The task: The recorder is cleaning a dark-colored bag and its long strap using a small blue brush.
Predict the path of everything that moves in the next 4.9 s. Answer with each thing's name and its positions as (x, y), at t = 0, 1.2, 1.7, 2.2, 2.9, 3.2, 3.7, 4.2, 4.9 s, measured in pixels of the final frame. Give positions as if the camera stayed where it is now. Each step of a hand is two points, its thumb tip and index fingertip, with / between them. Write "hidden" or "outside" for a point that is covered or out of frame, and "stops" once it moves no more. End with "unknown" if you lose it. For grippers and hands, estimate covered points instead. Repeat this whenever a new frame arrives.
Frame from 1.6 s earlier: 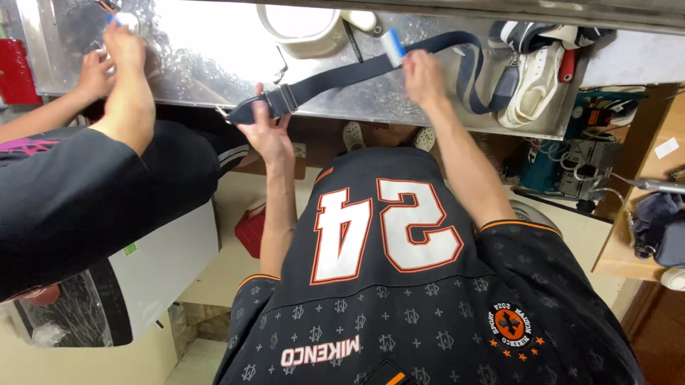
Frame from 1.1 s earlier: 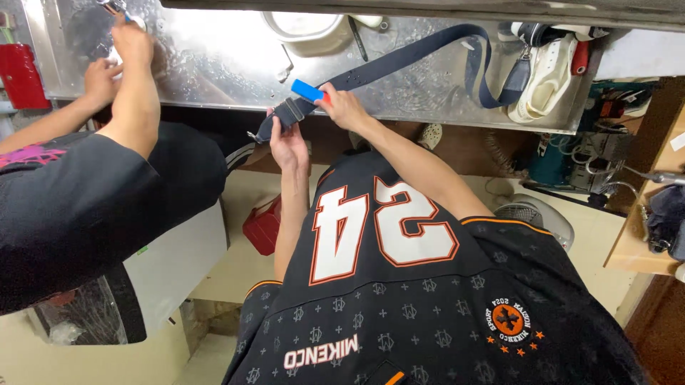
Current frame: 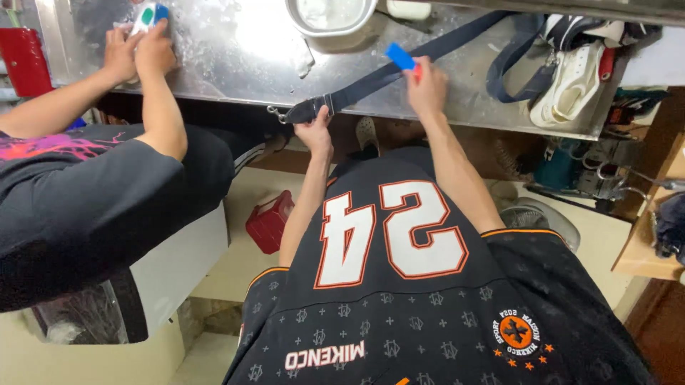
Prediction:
long dark navy bag strap: (441, 45) (453, 57) (447, 60) (446, 65) (434, 63) (437, 59) (437, 60) (437, 57) (449, 52)
blue scrub brush with red handle: (404, 59) hidden hidden hidden (369, 70) (385, 60) (380, 59) (366, 72) (380, 79)
left hand: (321, 108)/(301, 101) (327, 85)/(312, 84) (339, 81)/(333, 78) (328, 78)/(332, 68) (327, 73)/(337, 59) (334, 72)/(341, 56) (337, 70)/(347, 54) (357, 77)/(358, 64) (367, 89)/(367, 81)
right hand: (407, 70)/(415, 64) outside unknown

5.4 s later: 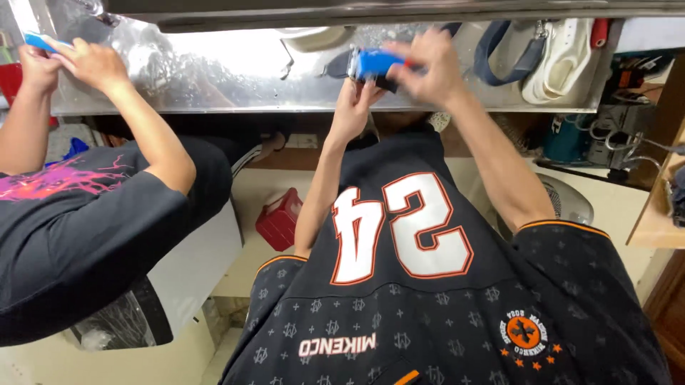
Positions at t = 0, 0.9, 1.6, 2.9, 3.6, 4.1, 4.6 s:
long dark navy bag strap: (449, 29) (403, 45) (382, 77) (364, 69) (360, 63) (367, 73) (370, 66)
blue scrub brush with red handle: (381, 63) (378, 76) (397, 50) (389, 82) (409, 71) (421, 52) (412, 76)
left hand: (369, 87)/(371, 81) (341, 80)/(346, 68) (349, 76)/(360, 75) (360, 73)/(378, 71) (380, 85)/(382, 90) (390, 97)/(383, 105) (393, 98)/(392, 96)
right hand: (385, 88)/(379, 62) (381, 81)/(384, 58) (395, 77)/(393, 47) (402, 92)/(395, 68) (415, 75)/(419, 45) (425, 69)/(428, 44) (425, 80)/(428, 53)

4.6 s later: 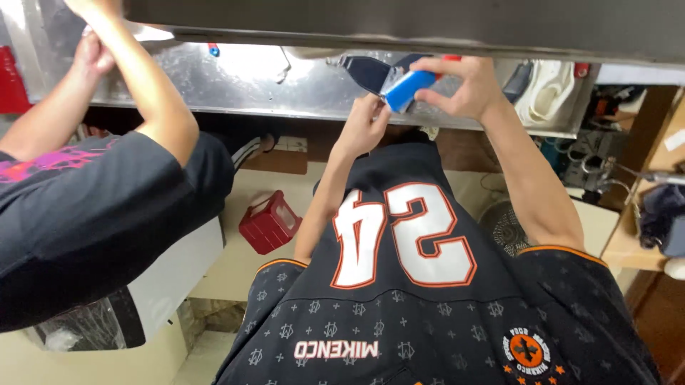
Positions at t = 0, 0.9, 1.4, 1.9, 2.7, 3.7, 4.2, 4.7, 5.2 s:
long dark navy bag strap: (371, 73) (401, 60) (404, 52) (408, 104) (412, 101) (394, 79) (367, 85) (372, 84) (426, 119)
blue scrub brush with red handle: (413, 84) (413, 82) (417, 78) (424, 81) (434, 69) (439, 80) (444, 100) (456, 66) (444, 95)
left hand: (393, 106)/(392, 103) (379, 83)/(391, 80) (398, 99)/(396, 69) (411, 103)/(408, 65) (413, 107)/(416, 69) (410, 107)/(423, 70) (416, 91)/(421, 90) (434, 108)/(429, 70) (431, 109)/(434, 71)
right hand: (426, 90)/(430, 64) (413, 93)/(423, 65) (419, 93)/(420, 65) (432, 84)/(433, 53) (437, 91)/(434, 61) (439, 94)/(443, 64) (443, 111)/(447, 83) (452, 79)/(463, 51) (452, 100)/(452, 70)

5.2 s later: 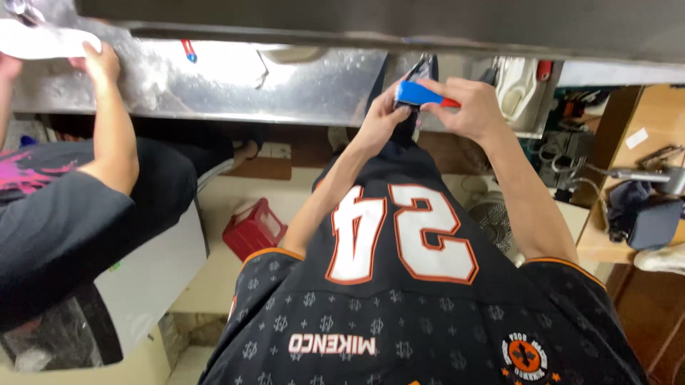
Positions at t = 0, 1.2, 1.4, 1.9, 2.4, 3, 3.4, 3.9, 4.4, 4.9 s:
long dark navy bag strap: (405, 120) (396, 125) (393, 125) (397, 121) (419, 66) (402, 98) (397, 109) (394, 110) (390, 92) (388, 94)
blue scrub brush with red handle: (421, 95) (450, 68) (456, 75) (454, 63) (425, 102) (450, 75) (445, 78) (458, 80) (421, 90) (414, 93)
left hand: (410, 110)/(412, 74) (408, 117)/(418, 82) (409, 111)/(417, 76) (408, 111)/(419, 73) (409, 113)/(417, 75) (406, 114)/(415, 72) (410, 124)/(414, 76) (403, 118)/(406, 68) (354, 52)/(362, 40) (371, 72)/(377, 60)
right hand: (428, 100)/(426, 71) (436, 87)/(443, 63) (439, 81)/(448, 64) (451, 83)/(454, 53) (434, 104)/(436, 76) (438, 97)/(443, 70) (441, 97)/(445, 71) (451, 95)/(462, 72) (394, 115)/(399, 117) (400, 113)/(408, 104)

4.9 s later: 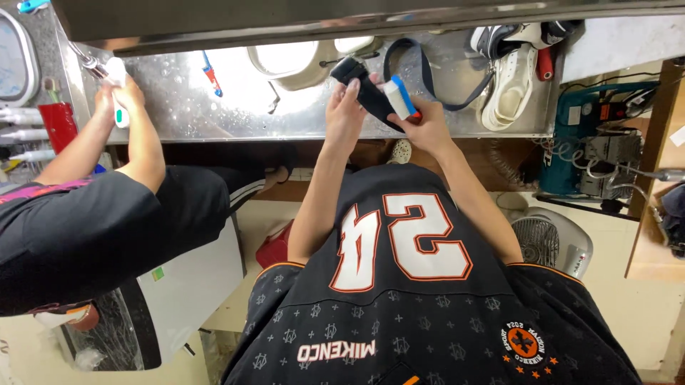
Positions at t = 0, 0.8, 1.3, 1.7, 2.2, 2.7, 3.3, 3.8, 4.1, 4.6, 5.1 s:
long dark navy bag strap: (375, 101) (343, 111) (384, 94) (391, 72) (436, 81) (421, 77) (422, 80) (412, 86) (408, 82) (404, 82) (396, 93)
blue scrub brush with red handle: (400, 98) (399, 94) (555, 72) hidden hidden hidden (358, 104) (336, 107) (345, 102) (341, 106) (336, 109)
left hand: (354, 82)/(361, 70) (196, 66)/(214, 42) (231, 86)/(247, 77) (289, 104)/(293, 99) (310, 101)/(301, 92) (314, 97)/(310, 99) (315, 105)/(312, 117) (321, 120)/(322, 109) (318, 121)/(315, 103) (314, 119)/(317, 102) (320, 115)/(316, 100)
right hand: (389, 118)/(396, 109) (400, 109)/(414, 88) (563, 65)/(571, 63) (645, 15)/(661, 4) (591, 23)/(601, 3) (504, 32)/(515, 18) (362, 112)/(361, 96) (347, 111)/(346, 95) (353, 103)/(356, 87) (292, 6)/(298, 1) (344, 113)/(347, 99)

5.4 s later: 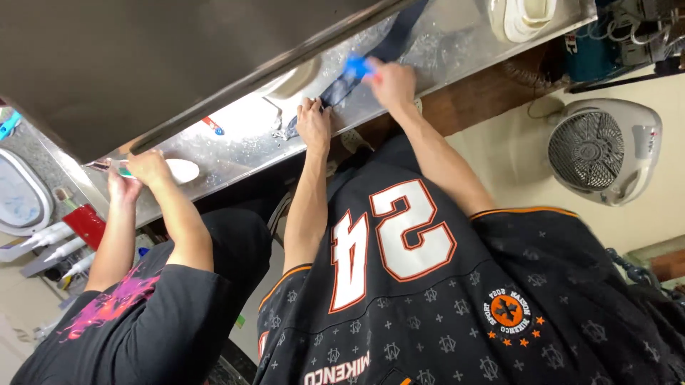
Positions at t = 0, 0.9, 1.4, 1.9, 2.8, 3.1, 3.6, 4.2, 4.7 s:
long dark navy bag strap: (387, 49) (353, 75) (377, 54) (390, 49) (398, 49) (397, 48) (392, 27) (393, 31) (382, 32)
blue scrub brush with red handle: (361, 67) (378, 52) (352, 70) (365, 75) (362, 86) (365, 88) (263, 53) (352, 48) (374, 46)
left hand: (330, 112)/(321, 100) (331, 109)/(321, 102) (331, 108)/(322, 100) (329, 109)/(321, 101) (331, 114)/(323, 106) (330, 113)/(322, 105) (326, 113)/(324, 98) (346, 103)/(338, 86) (351, 109)/(344, 80)
right hand: (360, 85)/(363, 72) (363, 69)/(366, 54) (354, 85)/(350, 66) (370, 84)/(370, 70) (374, 86)/(371, 71) (384, 79)/(391, 73) (262, 39)/(256, 32) (348, 52)/(355, 41) (366, 67)/(370, 55)

